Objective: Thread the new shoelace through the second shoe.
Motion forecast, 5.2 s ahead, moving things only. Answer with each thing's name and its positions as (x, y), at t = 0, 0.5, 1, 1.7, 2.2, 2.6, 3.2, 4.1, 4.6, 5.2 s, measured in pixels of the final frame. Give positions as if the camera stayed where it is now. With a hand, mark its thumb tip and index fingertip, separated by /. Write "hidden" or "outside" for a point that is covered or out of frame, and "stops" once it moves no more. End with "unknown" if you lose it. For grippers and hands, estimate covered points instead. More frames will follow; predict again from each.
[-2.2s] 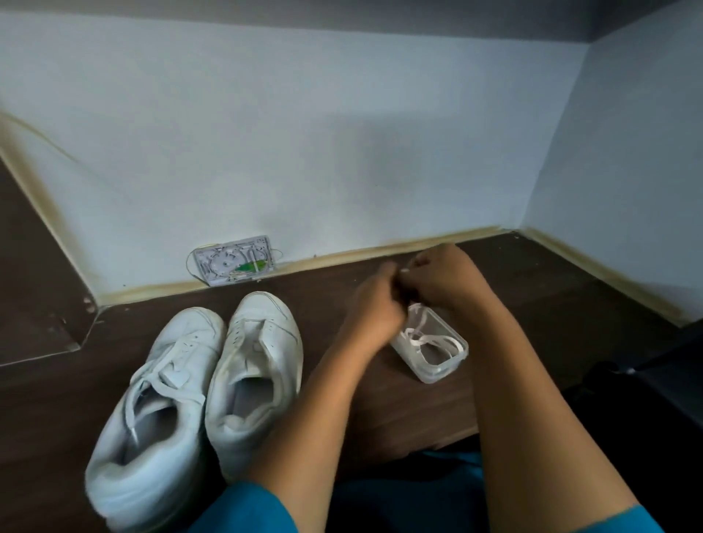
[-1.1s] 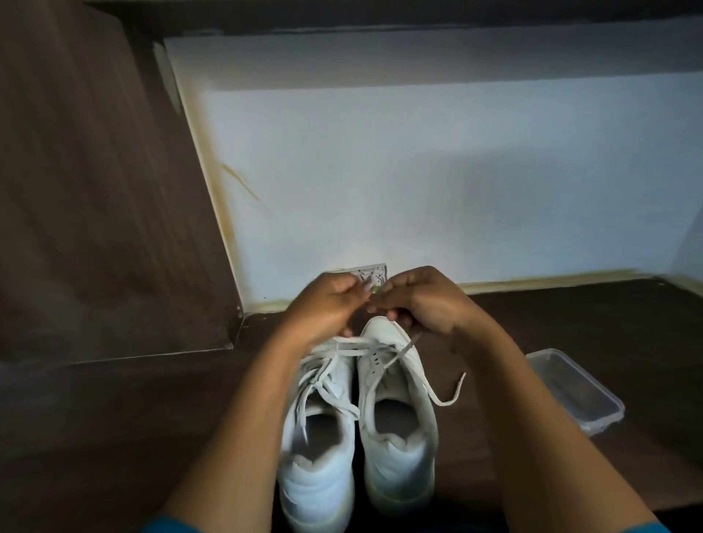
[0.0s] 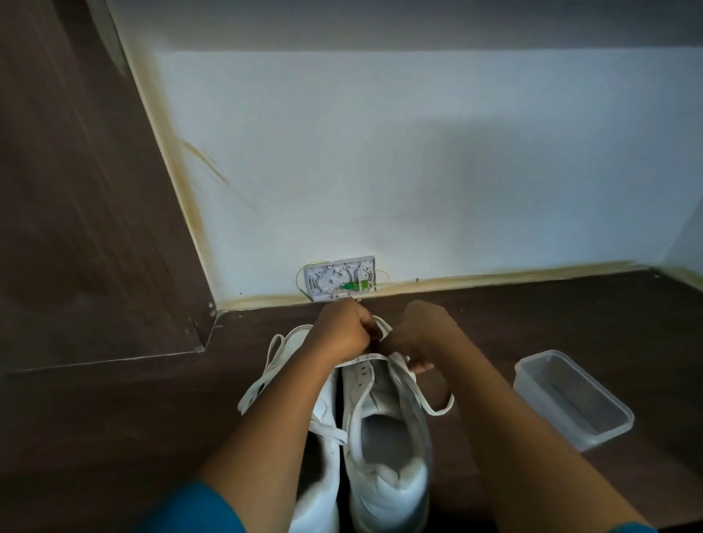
white shoelace: (376, 357) (388, 355) (388, 357) (387, 364) (392, 359) (391, 355) (388, 360) (389, 358) (390, 354) (396, 354)
white sneaker with empty eyelets: (386, 431) (387, 430) (387, 428) (385, 430) (392, 431) (392, 431) (396, 433) (398, 434) stops
left hand: (368, 338)/(383, 329) (367, 343)/(385, 334) (372, 349)/(379, 333) (371, 348)/(377, 347) (378, 340)/(382, 339) (378, 348)/(383, 344) (368, 351)/(382, 350) (374, 346)/(388, 338) (394, 255)/(397, 262) (384, 361)/(383, 361)
right hand: (377, 352)/(399, 354) (397, 339)/(398, 346) (395, 347)/(390, 344) (386, 342)/(401, 345) (399, 343)/(396, 346) (399, 343)/(399, 353) (400, 341)/(406, 353) (399, 345)/(389, 351) (389, 338)/(383, 336) (393, 331)/(396, 333)

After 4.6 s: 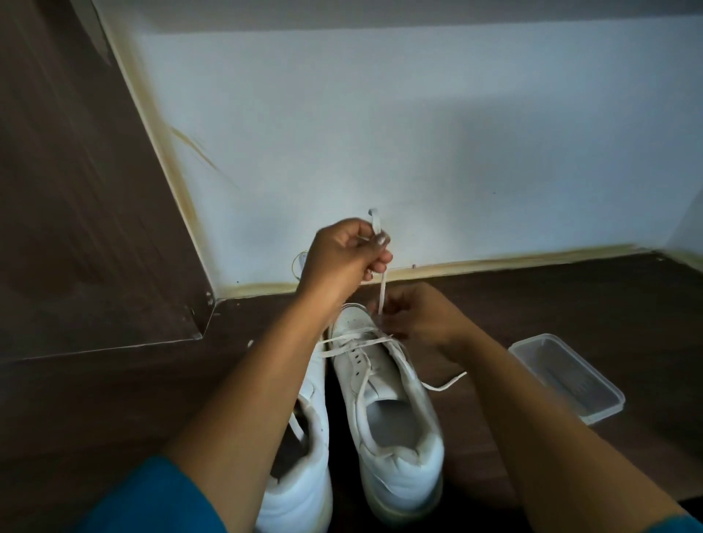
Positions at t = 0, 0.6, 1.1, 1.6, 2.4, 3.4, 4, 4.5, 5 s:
white shoelace: (379, 339) (387, 338) (346, 266) (375, 347) (352, 347) (346, 342) (350, 344) (344, 345) (353, 339)
left hand: (383, 239)/(385, 246) (375, 345)/(374, 345) (301, 274)/(308, 281) (358, 318)/(345, 334) (340, 342)/(340, 340) (337, 339)/(343, 343) (339, 334)/(349, 334) (332, 328)/(346, 334) (323, 282)/(334, 276)
right hand: (381, 323)/(375, 321) (385, 316)/(388, 318) (445, 218)/(464, 246) (372, 307)/(361, 307) (357, 323)/(357, 324) (358, 326)/(357, 330) (364, 332)/(372, 311) (369, 328)/(378, 307) (411, 316)/(409, 316)

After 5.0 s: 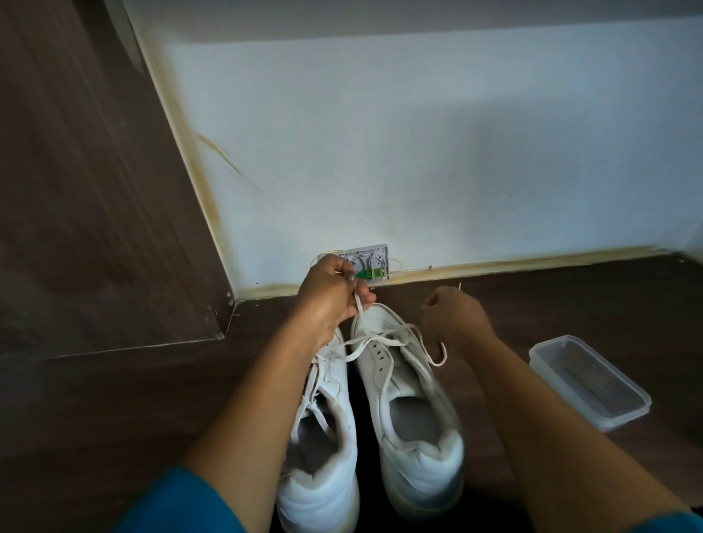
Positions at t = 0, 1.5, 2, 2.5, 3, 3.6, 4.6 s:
white shoelace: (373, 340) (365, 309) (364, 294) (369, 304) (375, 292) (367, 288) (376, 287)
left hand: (345, 283)/(356, 277) (370, 295)/(381, 283) (368, 266)/(372, 263) (378, 281)/(378, 278) (377, 271)/(378, 269) (357, 267)/(361, 266) (375, 281)/(377, 283)
right hand: (430, 316)/(428, 317) (366, 270)/(367, 284) (390, 259)/(381, 240) (374, 259)/(381, 283) (352, 310)/(366, 333) (361, 289)/(366, 285) (393, 264)/(387, 272)

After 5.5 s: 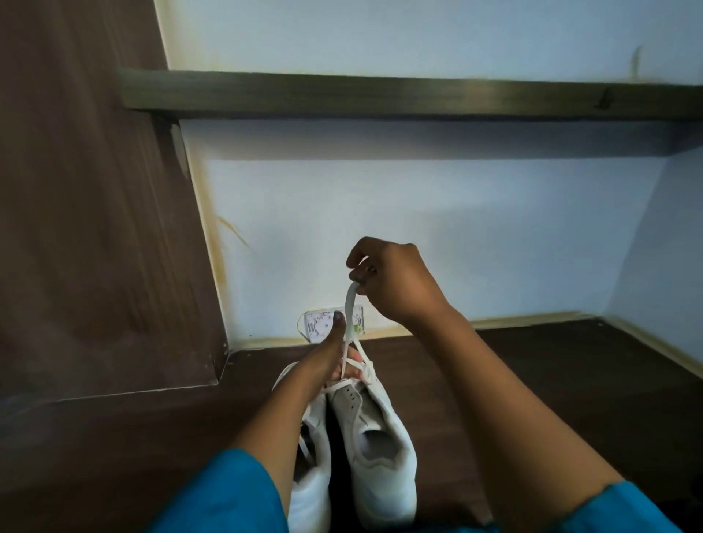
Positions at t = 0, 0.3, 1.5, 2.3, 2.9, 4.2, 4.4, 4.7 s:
white shoelace: (349, 324) (358, 293) (375, 219) (376, 227) (374, 442) (383, 398) stops
left hand: (340, 310)/(363, 359) (342, 311)/(366, 355) (374, 374)/(384, 368) (342, 360)/(354, 363) (340, 377)/(340, 383) (352, 373)/(352, 379) (336, 378)/(340, 378) (352, 365)/(333, 380)
right hand: (376, 275)/(349, 266) (387, 206)/(359, 197) (435, 73)/(416, 46) (452, 69)/(425, 49) (363, 375)/(349, 367) (377, 372)/(381, 370) (381, 369)/(378, 373) (377, 372)/(380, 381)

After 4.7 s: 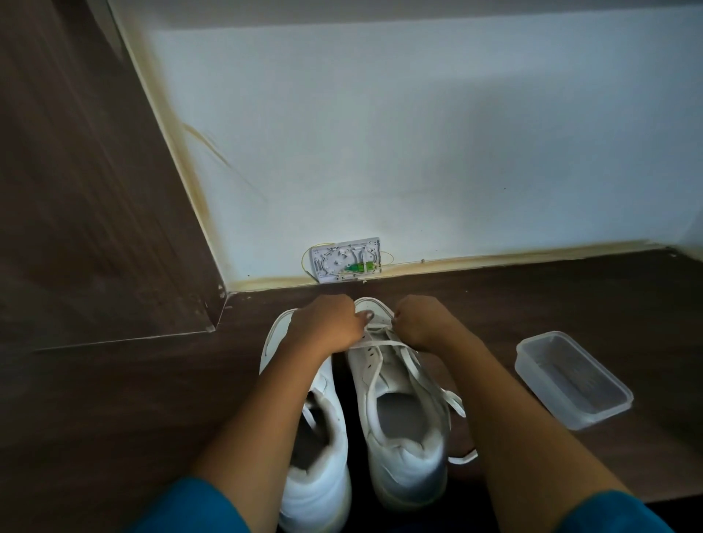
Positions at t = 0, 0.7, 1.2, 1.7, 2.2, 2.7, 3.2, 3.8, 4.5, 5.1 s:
white shoelace: (398, 349) (393, 347) (391, 346) (397, 341) (430, 315) (419, 219) (379, 319) (349, 274) (361, 241) (343, 300)
left hand: (366, 313)/(343, 331) (354, 333)/(343, 341) (358, 329)/(339, 339) (340, 323)/(339, 327) (402, 306)/(394, 297) (351, 264)/(366, 266) (371, 325)/(368, 301) (305, 221)/(283, 262) (238, 237)/(241, 228) (329, 293)/(333, 280)
right hand: (397, 320)/(400, 329) (402, 329)/(409, 335) (393, 328)/(398, 329) (396, 317)/(392, 328) (402, 258)/(415, 273) (536, 153)/(509, 176) (377, 280)/(372, 298) (380, 278)/(363, 272) (432, 236)/(430, 240) (349, 316)/(358, 322)

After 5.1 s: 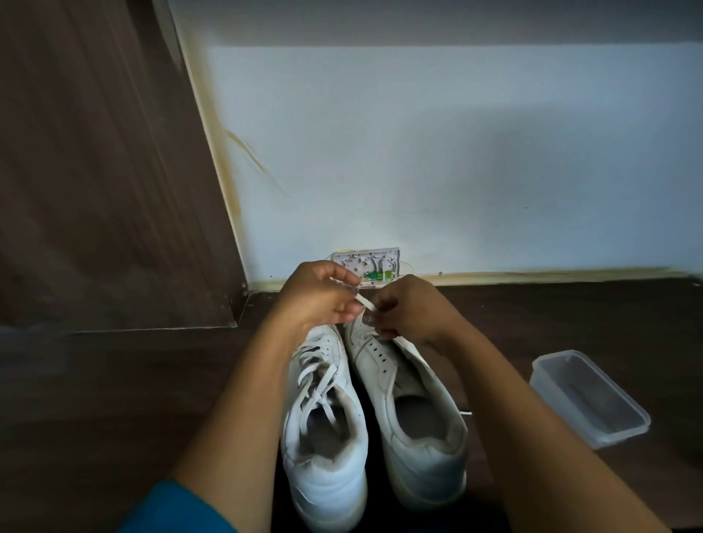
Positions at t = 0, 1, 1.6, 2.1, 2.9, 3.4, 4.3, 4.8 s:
white shoelace: (366, 303) (353, 346) (353, 347) (355, 343) (382, 328) (389, 315) (385, 304) (369, 340)
left hand: (353, 296)/(357, 283) (352, 345)/(364, 341) (355, 335)/(362, 337) (358, 335)/(366, 337) (377, 336)/(378, 331) (390, 322)/(383, 332) (381, 322)/(382, 336) (345, 340)/(358, 334)
right hand: (370, 319)/(378, 326) (381, 350)/(372, 339) (384, 355)/(376, 341) (390, 350)/(378, 339) (387, 341)/(377, 327) (399, 316)/(404, 296) (402, 336)/(393, 326) (376, 337)/(376, 341)

